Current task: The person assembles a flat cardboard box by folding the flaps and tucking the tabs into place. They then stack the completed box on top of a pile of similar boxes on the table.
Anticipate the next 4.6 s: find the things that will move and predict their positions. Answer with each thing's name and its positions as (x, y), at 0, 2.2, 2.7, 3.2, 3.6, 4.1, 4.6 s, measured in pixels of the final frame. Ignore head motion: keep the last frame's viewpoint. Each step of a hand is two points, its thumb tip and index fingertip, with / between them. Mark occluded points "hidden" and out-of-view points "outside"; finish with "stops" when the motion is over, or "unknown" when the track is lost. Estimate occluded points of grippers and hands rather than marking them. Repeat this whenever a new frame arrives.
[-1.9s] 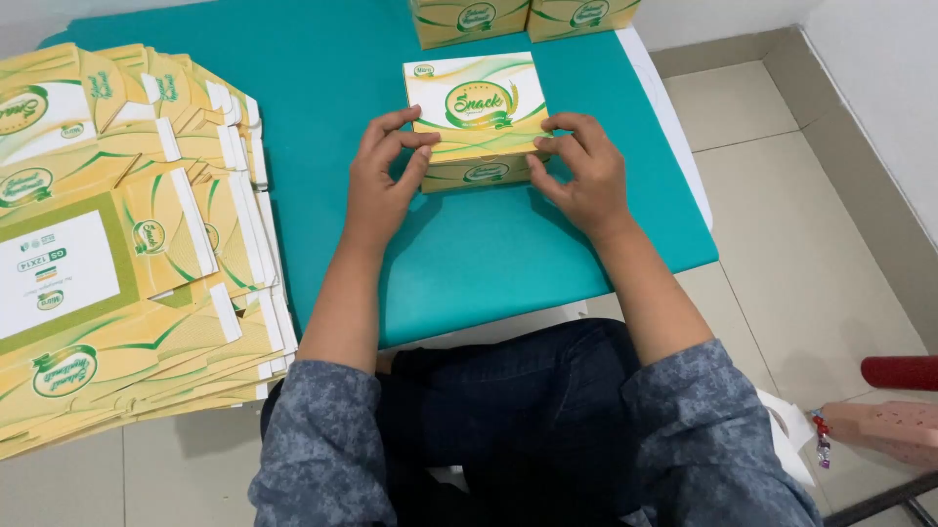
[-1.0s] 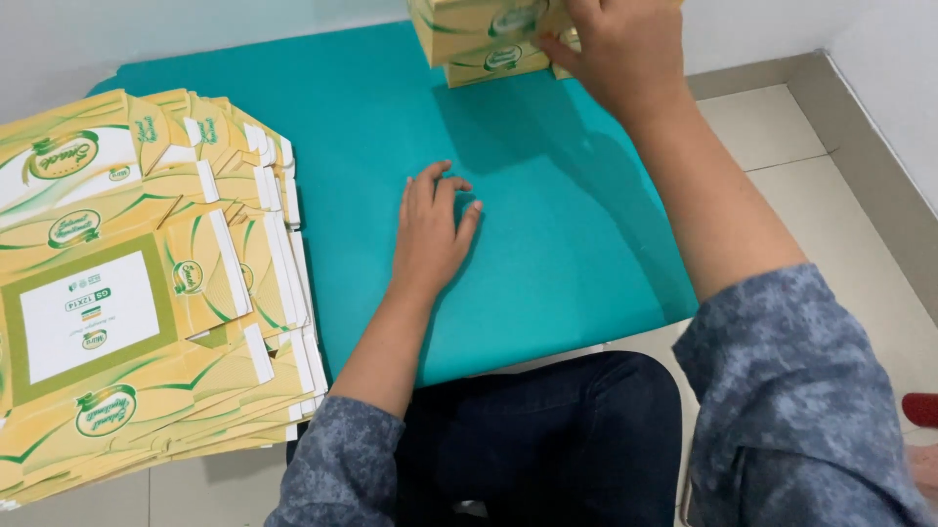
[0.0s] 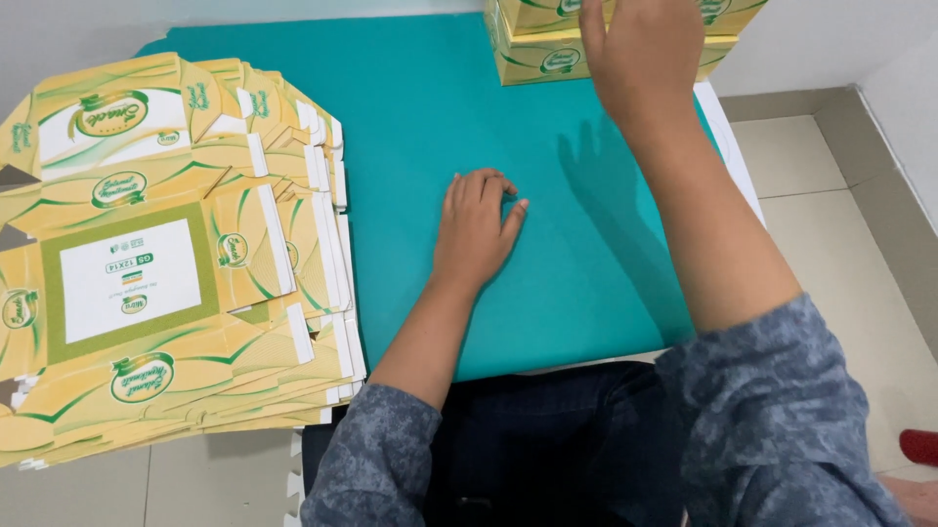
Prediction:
flat yellow and white box blank: (126, 249) outside (475, 235) (484, 222) (489, 209) (491, 205) (493, 202)
left hand: (523, 203)/(510, 197) outside (461, 344)/(459, 338) (460, 478)/(483, 439) (508, 389)/(481, 307) (491, 369)/(475, 299) (474, 325)/(478, 278)
right hand: (575, 19)/outside (532, 246)/(531, 208) (574, 277)/(578, 227) (533, 331)/(519, 318) (514, 293)/(504, 237) (476, 323)/(477, 279) (479, 295)/(475, 267)

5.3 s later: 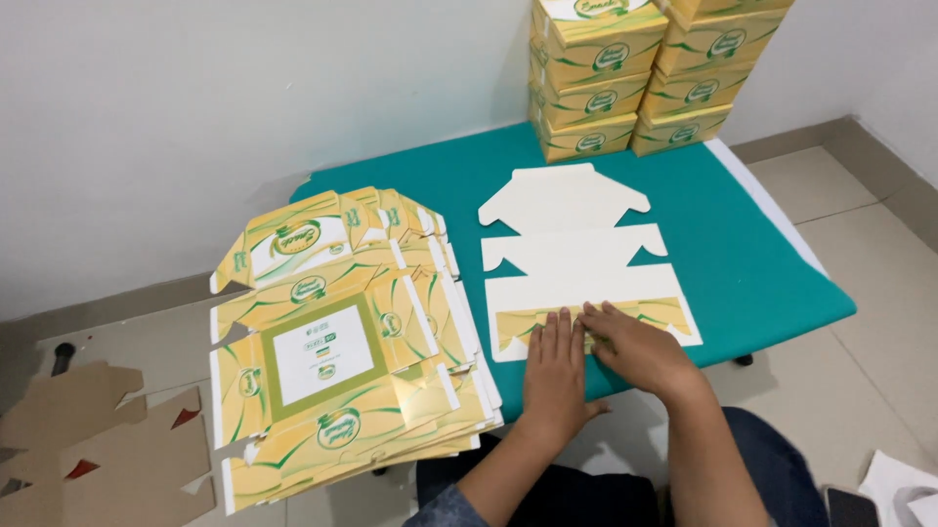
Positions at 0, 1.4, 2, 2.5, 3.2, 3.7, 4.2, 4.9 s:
flat yellow and white box blank: (579, 266) (600, 346) (576, 272) (586, 275) (600, 287) stops
left hand: (610, 413)/(581, 328) (630, 456)/(604, 392) (605, 352)/(578, 316) (614, 356)/(595, 342) (607, 319)/(586, 285) (605, 325)/(577, 293) stops
right hand: (596, 344)/(580, 322) (868, 285)/(875, 270) (629, 349)/(618, 323) (657, 333)/(640, 323) (633, 270)/(608, 247) (632, 349)/(641, 308) (651, 342)/(654, 307) (641, 353)/(642, 319)

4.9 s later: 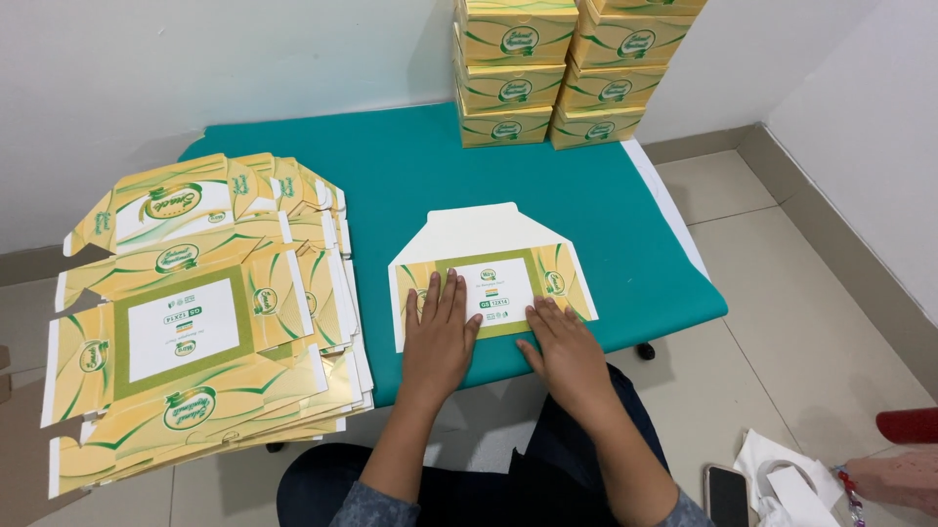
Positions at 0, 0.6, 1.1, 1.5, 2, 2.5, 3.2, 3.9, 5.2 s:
flat yellow and white box blank: (488, 281) (496, 284) (507, 278) (484, 263) (490, 267) (491, 268) (493, 269) (490, 268) (539, 234)
left hand: (482, 313)/(466, 281) (451, 317)/(397, 273) (472, 325)/(397, 258) (480, 305)/(455, 259) (532, 378)/(489, 301) (496, 358)/(489, 303) (514, 392)/(492, 303) (514, 387)/(489, 303) (518, 381)/(508, 321)
right hand: (518, 343)/(526, 310) (518, 339)/(549, 271) (542, 319)/(579, 273) (514, 280)/(542, 248) (506, 352)/(511, 305) (496, 360)/(493, 324) (533, 342)/(520, 325) (526, 335)/(514, 327) (617, 221)/(620, 210)

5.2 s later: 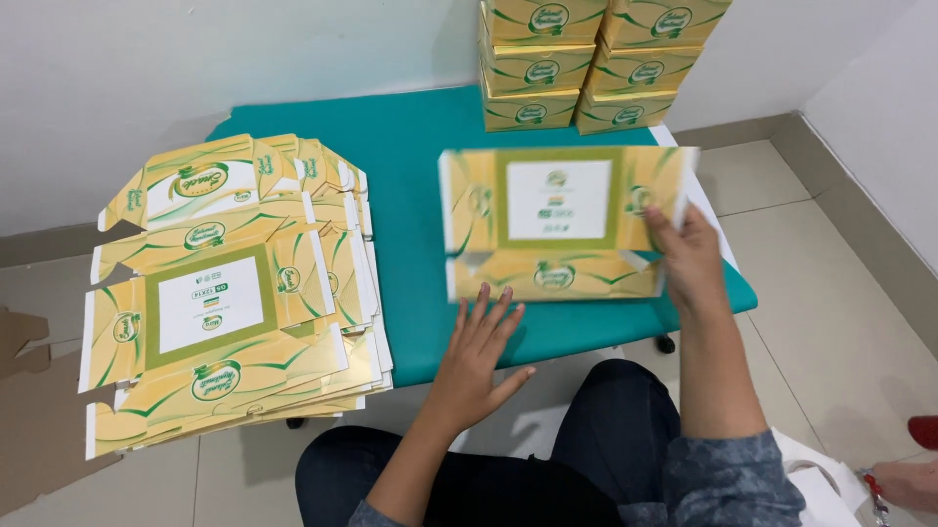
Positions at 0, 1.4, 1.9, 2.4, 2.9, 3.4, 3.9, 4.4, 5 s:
flat yellow and white box blank: (561, 220) (541, 241) (539, 244) (538, 244) (539, 245) (538, 245) (533, 240) (534, 235) (537, 246)
left hand: (536, 367)/(527, 307) (428, 289)/(410, 261) (467, 331)/(450, 301) (461, 335)/(452, 304) (453, 340)/(450, 305) (475, 341)/(459, 300) (509, 359)/(461, 292) (520, 364)/(454, 296) (540, 384)/(502, 301)
right hand: (644, 207)/(647, 195) (513, 332)/(515, 301) (478, 324)/(460, 293) (458, 328)/(439, 289) (461, 329)/(445, 289) (473, 331)/(457, 298) (523, 332)/(516, 301) (510, 254)/(510, 236) (505, 305)/(503, 274)

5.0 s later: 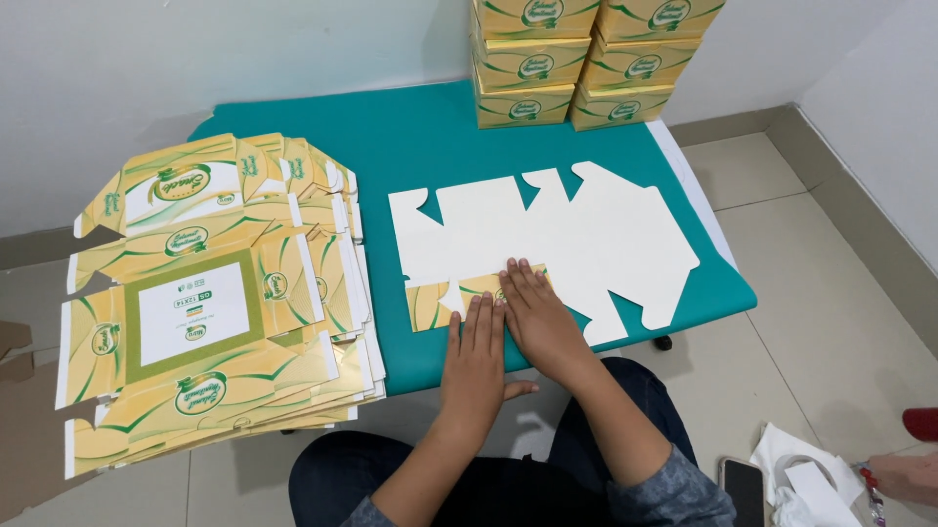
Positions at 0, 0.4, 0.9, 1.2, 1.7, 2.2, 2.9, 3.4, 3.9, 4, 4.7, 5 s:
left hand: (539, 390)/(499, 305) (548, 388)/(503, 305) (528, 382)/(514, 308) (536, 387)/(508, 310) (533, 376)/(530, 299) (538, 378)/(520, 311) (571, 374)/(549, 306) (565, 380)/(550, 306) (564, 389)/(548, 305) stops
right hand: (502, 310)/(500, 278) (537, 325)/(544, 290) (527, 330)/(521, 294) (521, 335)/(506, 300) (533, 343)/(536, 300) (597, 354)/(583, 312) (570, 289)/(574, 262) (591, 310)/(587, 282) (604, 317)/(601, 286) (596, 323)/(594, 293) (639, 346)/(648, 289) (626, 273)/(668, 231)

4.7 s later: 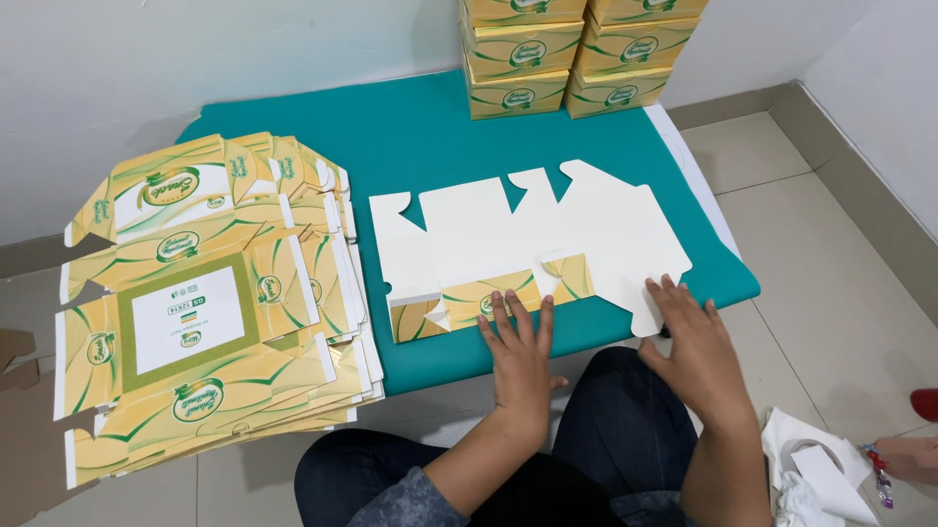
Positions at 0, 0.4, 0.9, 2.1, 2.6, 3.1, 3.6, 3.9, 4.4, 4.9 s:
flat yellow and white box blank: (526, 249) (527, 247) (527, 250) (523, 249) (526, 245) (525, 256) (486, 223) (468, 232) (444, 228) (441, 225)
left hand: (566, 385)/(550, 297) (565, 386)/(549, 299) (597, 377)/(562, 299) (616, 373)/(611, 289) (616, 374)/(613, 291) (585, 394)/(567, 318) (555, 386)/(529, 328) (502, 375)/(484, 343) (458, 381)/(443, 344) (462, 379)/(445, 337)
right hand: (640, 339)/(648, 281) (626, 265)/(668, 220) (619, 283)/(633, 260) (670, 289)/(679, 251) (691, 244)/(662, 218) (687, 301)/(672, 289) (581, 324)/(570, 321) (536, 350)/(520, 347) (478, 355)/(464, 328) (454, 375)/(451, 322)

